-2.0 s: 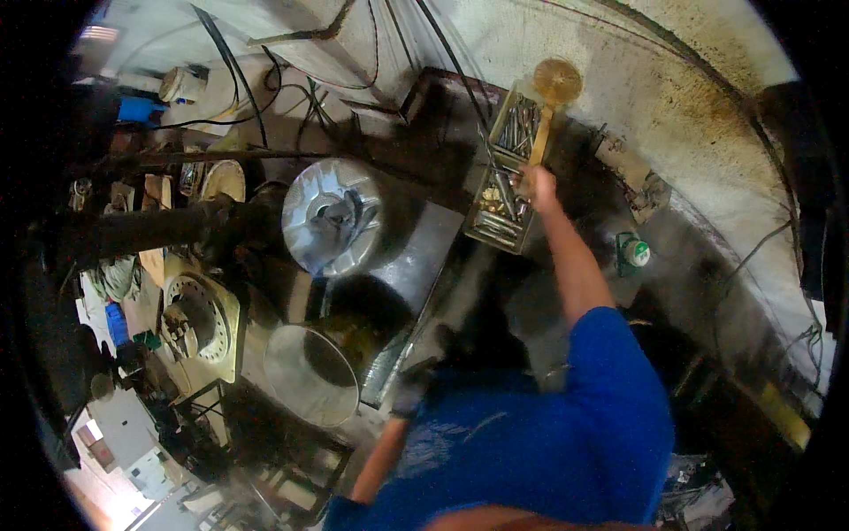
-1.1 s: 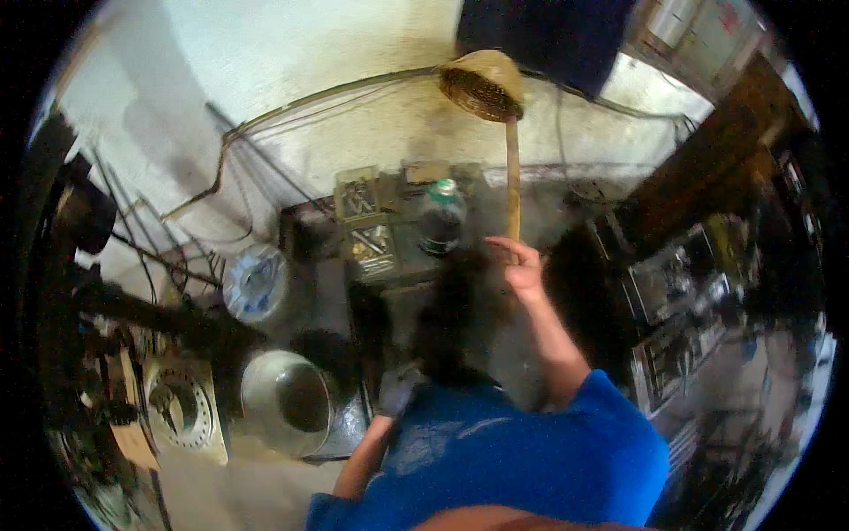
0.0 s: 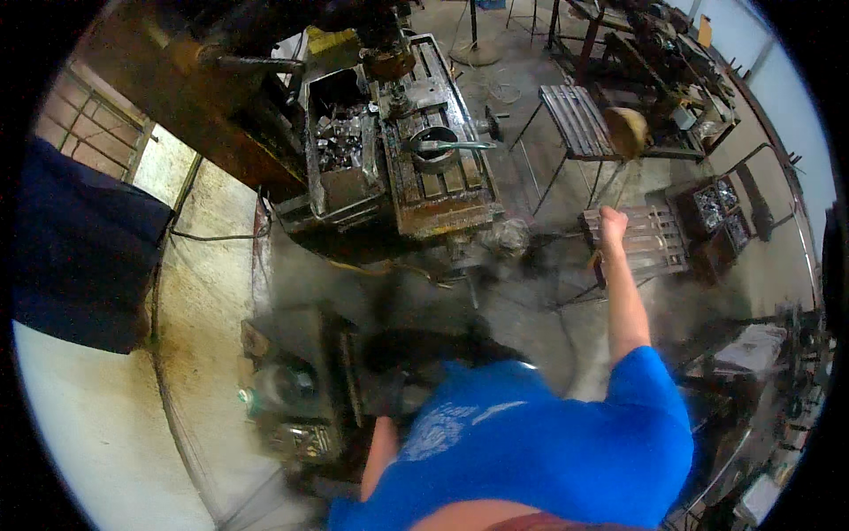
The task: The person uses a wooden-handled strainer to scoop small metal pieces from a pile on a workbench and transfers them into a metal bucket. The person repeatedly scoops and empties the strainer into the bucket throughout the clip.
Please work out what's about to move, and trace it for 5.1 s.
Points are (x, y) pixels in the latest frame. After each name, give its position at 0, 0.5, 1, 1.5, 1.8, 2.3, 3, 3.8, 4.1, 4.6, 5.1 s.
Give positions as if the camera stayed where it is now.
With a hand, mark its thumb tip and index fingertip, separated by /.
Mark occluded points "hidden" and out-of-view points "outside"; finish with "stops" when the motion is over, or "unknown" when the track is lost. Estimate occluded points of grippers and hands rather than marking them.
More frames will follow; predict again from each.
wooden-handled basket strainer: (622, 162) (515, 186) (547, 205) (517, 232) (533, 245) (561, 244) (462, 246) (435, 240) (442, 236) (440, 229) (440, 226)
handful of small metal blocks: hidden hidden hidden hidden hidden hidden hidden (432, 192) (448, 180) stops
left hand: (403, 372)/(402, 367) (371, 334)/(373, 330) (308, 219)/(306, 213) (314, 180)/(319, 176) (324, 165)/(328, 158) (352, 144)/(360, 119) (375, 128)/(382, 118) (429, 207)/(448, 194) (413, 158)/(418, 154) (437, 158)/(443, 174) (435, 152)/(437, 168)
right hand: (599, 207)/(601, 219) (527, 240)/(529, 246) (552, 250)/(546, 247) (514, 273)/(516, 285) (521, 283)/(523, 291) (510, 335)/(513, 317) (425, 335)/(424, 321) (436, 315)/(422, 299) (445, 310)/(427, 297) (453, 311)/(431, 297) (450, 303)/(430, 296)

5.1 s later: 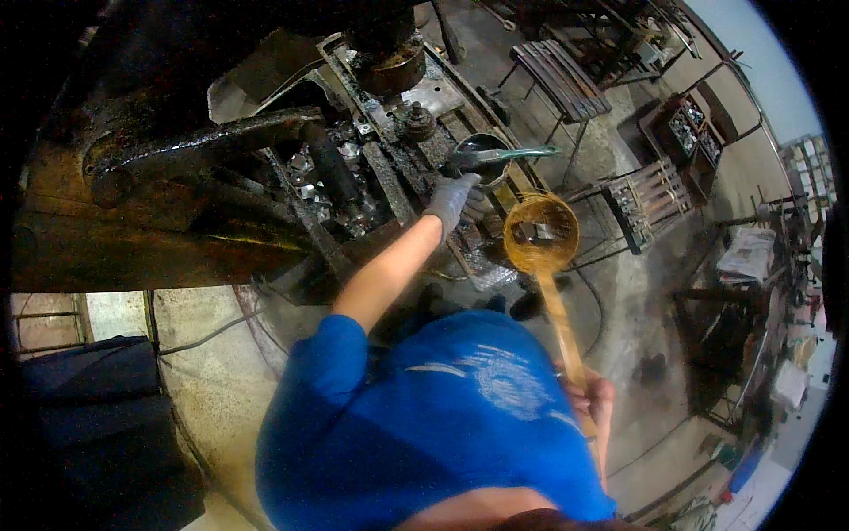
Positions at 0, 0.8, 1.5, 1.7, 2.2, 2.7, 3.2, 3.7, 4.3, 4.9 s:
handful of small metal blocks: hidden hidden hidden hidden hidden (337, 124) (485, 194) (540, 223) (542, 222) (547, 224)
left hand: (478, 174)/(481, 191) (367, 141)/(359, 120) (357, 148)/(360, 118) (356, 145)/(350, 123) (366, 138)/(355, 115) (347, 129)/(341, 116) (489, 219)/(498, 197) (400, 152)/(400, 129) (345, 173)/(348, 158) (340, 166)/(339, 150)
right hand: (607, 379)/(562, 363) (586, 385)/(557, 367) (598, 390)/(552, 371) (599, 385)/(556, 369) (600, 383)/(562, 368) (589, 386)/(558, 369) (600, 365)/(560, 347) (602, 360)/(564, 347) (605, 358)/(564, 347) (591, 357)/(561, 347)

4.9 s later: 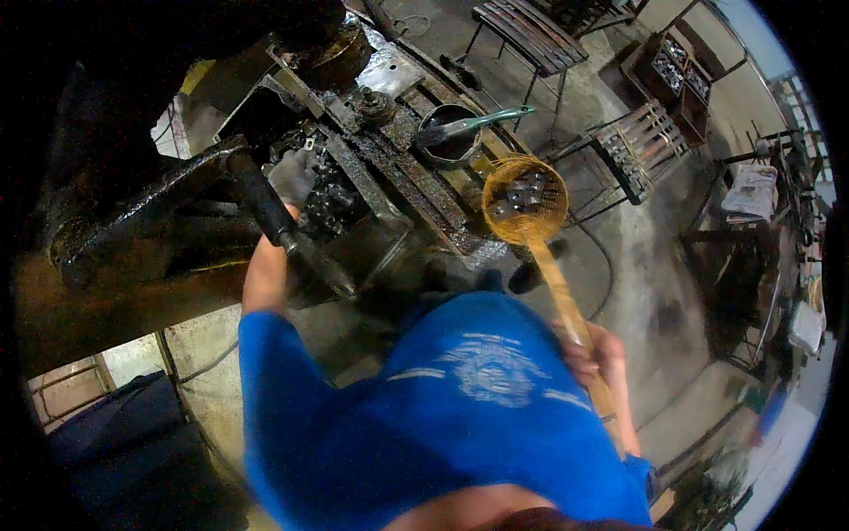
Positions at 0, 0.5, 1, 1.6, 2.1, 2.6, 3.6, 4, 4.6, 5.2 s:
handful of small metal blocks: (305, 162) (522, 210) (516, 198) (525, 197) (521, 197) (523, 196) hidden hidden hidden hidden
handful of small metal blocks: hidden hidden hidden hidden hidden (302, 147) (529, 196) (518, 195) (526, 194) hidden
handful of small metal blocks: hidden hidden hidden hidden hidden hidden hidden hidden (303, 161) (491, 209)
left hand: (307, 170)/(304, 155) (529, 232)/(538, 208) (313, 159)/(301, 137) (310, 160)/(308, 136) (313, 152)/(308, 138) (311, 150)/(306, 139) (520, 200)/(531, 174) (313, 182)/(302, 157) (318, 189)/(316, 165) (491, 223)/(495, 197)

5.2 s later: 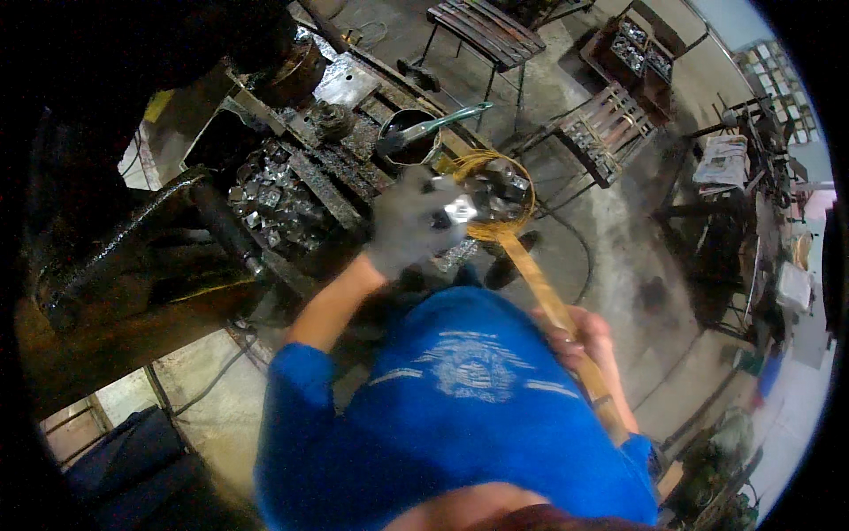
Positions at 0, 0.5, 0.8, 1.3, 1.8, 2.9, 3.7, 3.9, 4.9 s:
handful of small metal blocks: (458, 208) (495, 185) hidden hidden hidden hidden hidden hidden hidden
left hand: (459, 223)/(461, 196) (495, 211)/(497, 189) (504, 246)/(512, 225) (517, 222)/(521, 204) (505, 233)/(518, 203) (353, 197)/(354, 185) (250, 185)/(247, 178) (248, 193)/(245, 185) (299, 181)/(288, 161)
right hand: (572, 312)/(540, 309) (582, 312)/(536, 310) (576, 312)/(539, 309) (589, 304)/(543, 303) (575, 306)/(537, 303) (563, 309)/(525, 304) (565, 306)/(528, 305) (564, 303)/(530, 302) (583, 308)/(543, 305)

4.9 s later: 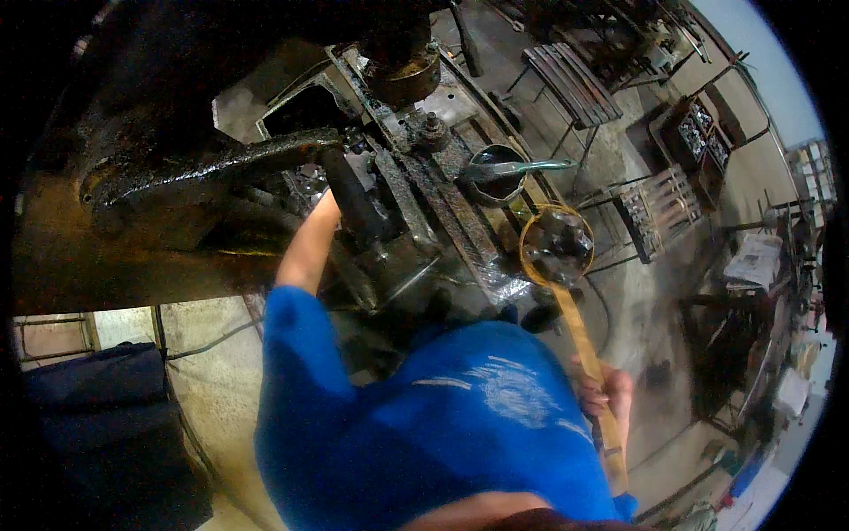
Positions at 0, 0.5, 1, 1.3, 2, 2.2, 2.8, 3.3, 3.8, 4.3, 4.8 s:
handful of small metal blocks: hidden hidden hidden (356, 166) (553, 241) (557, 249) (571, 246) hidden hidden hidden hidden
handful of small metal blocks: hidden hidden hidden hidden hidden hidden hidden hidden hidden (367, 205) (548, 248)
left hand: (375, 177)/(369, 155) (369, 177)/(365, 152) (366, 176)/(366, 161) (359, 176)/(357, 155) (559, 245)/(573, 228) (557, 255)/(567, 239) (575, 271)/(575, 260) (393, 215)/(386, 187) (369, 214)/(376, 205) (378, 214)/(381, 193) (528, 276)/(560, 253)

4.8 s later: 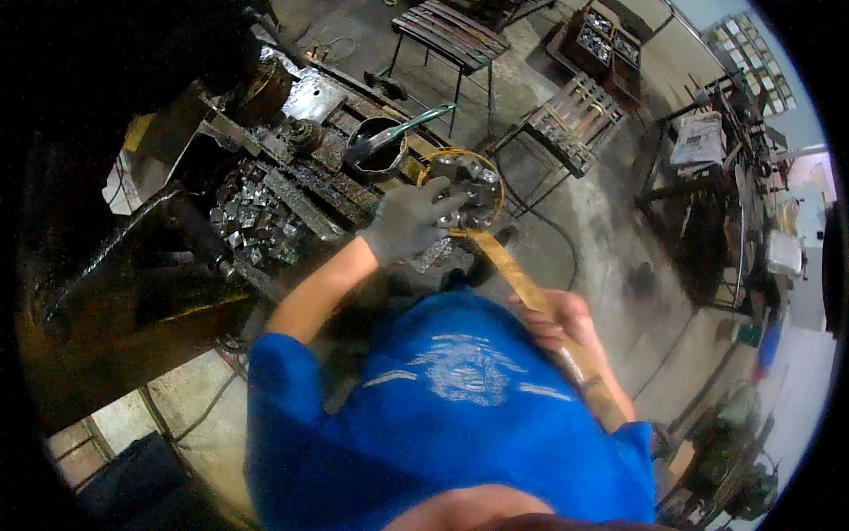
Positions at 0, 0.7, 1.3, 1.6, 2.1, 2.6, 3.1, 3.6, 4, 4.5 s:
wooden-handled basket strainer: (494, 250) (490, 245) (483, 261) (505, 275) (455, 251) (484, 292) (484, 353) (496, 354) (489, 345) (468, 363)
round metal bucket: hidden hidden (621, 494) (621, 494) (621, 494) (621, 494) (621, 494) (556, 367) (547, 374) (534, 380)
left hand: (441, 231)/(462, 197) (442, 234)/(443, 208) (509, 269)/(527, 261) (523, 287)/(541, 272) (454, 275)/(475, 289) (462, 308)/(461, 332) (469, 363)/(458, 372) (560, 350)/(556, 347) (542, 364)/(546, 360) (538, 370)/(539, 374)
right hand: (557, 296)/(515, 299) (566, 322)/(533, 307) (521, 362)/(500, 334) (533, 386)/(515, 360) (377, 318)/(388, 302) (390, 272)/(420, 271) (437, 342)/(452, 340) (471, 352)/(474, 343) (464, 345)/(468, 337) (432, 364)/(436, 360)

